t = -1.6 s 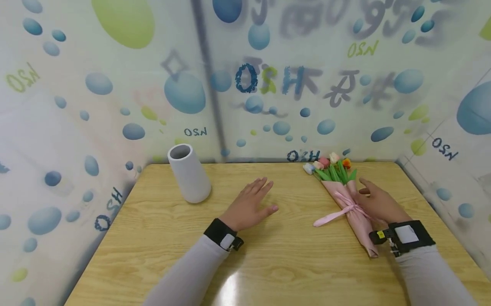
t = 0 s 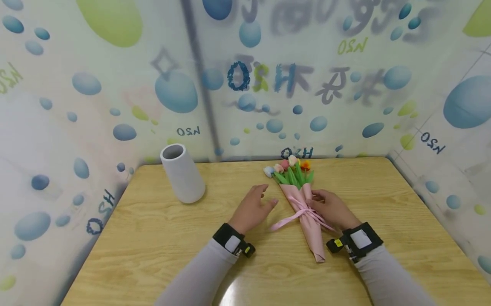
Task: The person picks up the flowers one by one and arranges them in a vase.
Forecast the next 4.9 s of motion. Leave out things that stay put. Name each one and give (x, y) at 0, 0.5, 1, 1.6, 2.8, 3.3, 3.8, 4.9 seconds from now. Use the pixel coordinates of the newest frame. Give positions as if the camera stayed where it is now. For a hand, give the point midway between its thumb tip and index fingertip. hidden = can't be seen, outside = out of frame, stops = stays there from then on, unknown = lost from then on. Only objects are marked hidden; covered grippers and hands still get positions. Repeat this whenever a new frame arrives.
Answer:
bunch of colorful tulips: (292, 173) (280, 175) (271, 174) stops
pink wrapping paper: (306, 214) (290, 216) (277, 216) stops
pink ribbon: (305, 211) (288, 212) (275, 210) stops
left hand: (268, 192) (264, 196) (265, 200) (263, 198) (264, 212) (263, 216) (263, 216) (257, 213)
right hand: (306, 197) (289, 198) (278, 198) (276, 197) (272, 214) (275, 218) (278, 218) (296, 217)

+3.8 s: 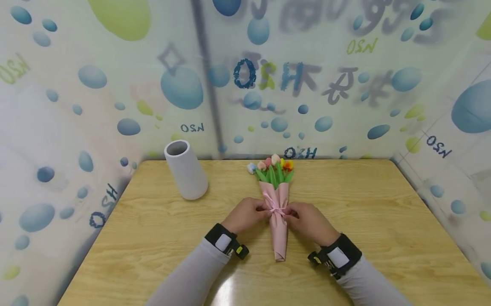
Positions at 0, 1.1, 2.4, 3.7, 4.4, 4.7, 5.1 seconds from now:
left hand: (266, 215) (260, 212) (237, 203) (198, 209) (234, 203) (269, 215) (269, 212)
right hand: (281, 218) (299, 217) (310, 216) (343, 210) (302, 194) (278, 207) (277, 210)

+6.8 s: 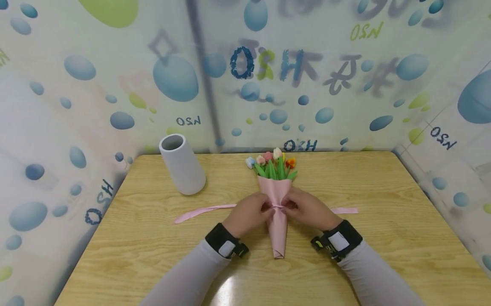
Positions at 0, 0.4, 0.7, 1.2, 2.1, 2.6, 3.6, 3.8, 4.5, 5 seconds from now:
pink wrapping paper: (278, 212) (278, 212) (278, 212) (278, 212) (278, 212) (262, 212) stops
pink ribbon: (277, 207) (276, 207) (278, 205) (279, 206) (277, 202) (272, 209) (274, 214) (332, 221) stops
left hand: (268, 211) (269, 211) (263, 208) (270, 208) (249, 195) (224, 195) (180, 191) (177, 189) (228, 193) (250, 199)
right hand: (280, 208) (276, 209) (283, 208) (278, 207) (295, 198) (317, 195) (347, 198) (351, 197) (307, 193) (278, 195)

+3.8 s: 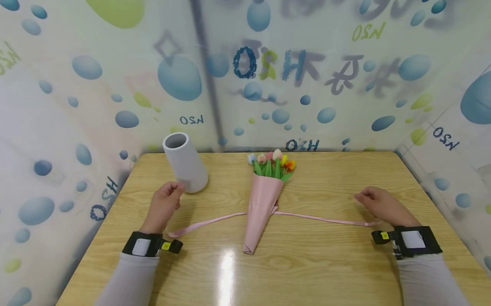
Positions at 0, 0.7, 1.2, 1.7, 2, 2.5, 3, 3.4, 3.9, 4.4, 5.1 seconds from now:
bunch of colorful tulips: (271, 168) (271, 168) (270, 168) (270, 168) (270, 167) (272, 168) (273, 168) (277, 159) (281, 152) (284, 163) (284, 164)
pink wrapping paper: (261, 209) (261, 209) (261, 209) (263, 210) (265, 210) (271, 213) (276, 211) (277, 206) (274, 201) (271, 202) (267, 199)
left hand: (180, 187) (230, 191) (251, 197) (253, 199) (254, 198) (260, 199) (266, 202) (266, 201) (252, 187) (237, 188) (247, 195)
right hand: (353, 197) (308, 192) (280, 194) (274, 199) (273, 200) (269, 206) (271, 203) (273, 199) (276, 195) stops

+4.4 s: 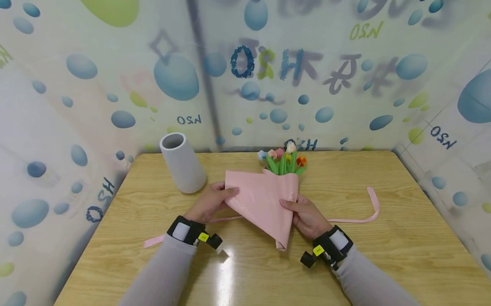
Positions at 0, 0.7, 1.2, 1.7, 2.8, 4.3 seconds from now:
pink wrapping paper: (269, 202) (265, 199) (264, 206) (279, 211) (283, 215) (280, 208)
left hand: (235, 189) (246, 195) (268, 212) (290, 244) (285, 250) (256, 228)
right hand: (277, 196) (274, 196) (280, 186) (301, 178) (295, 242) (306, 226)

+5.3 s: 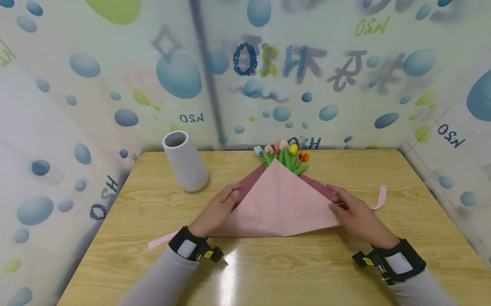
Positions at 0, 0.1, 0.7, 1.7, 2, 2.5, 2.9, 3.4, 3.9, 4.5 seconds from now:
pink wrapping paper: (280, 204) (281, 205) (285, 224) (289, 224) stops
left hand: (238, 190) (238, 199) (241, 231) (250, 220) (252, 217) stops
right hand: (324, 196) (328, 197) (320, 226) (322, 222) (324, 220) (324, 219) (315, 208) (292, 203) stops

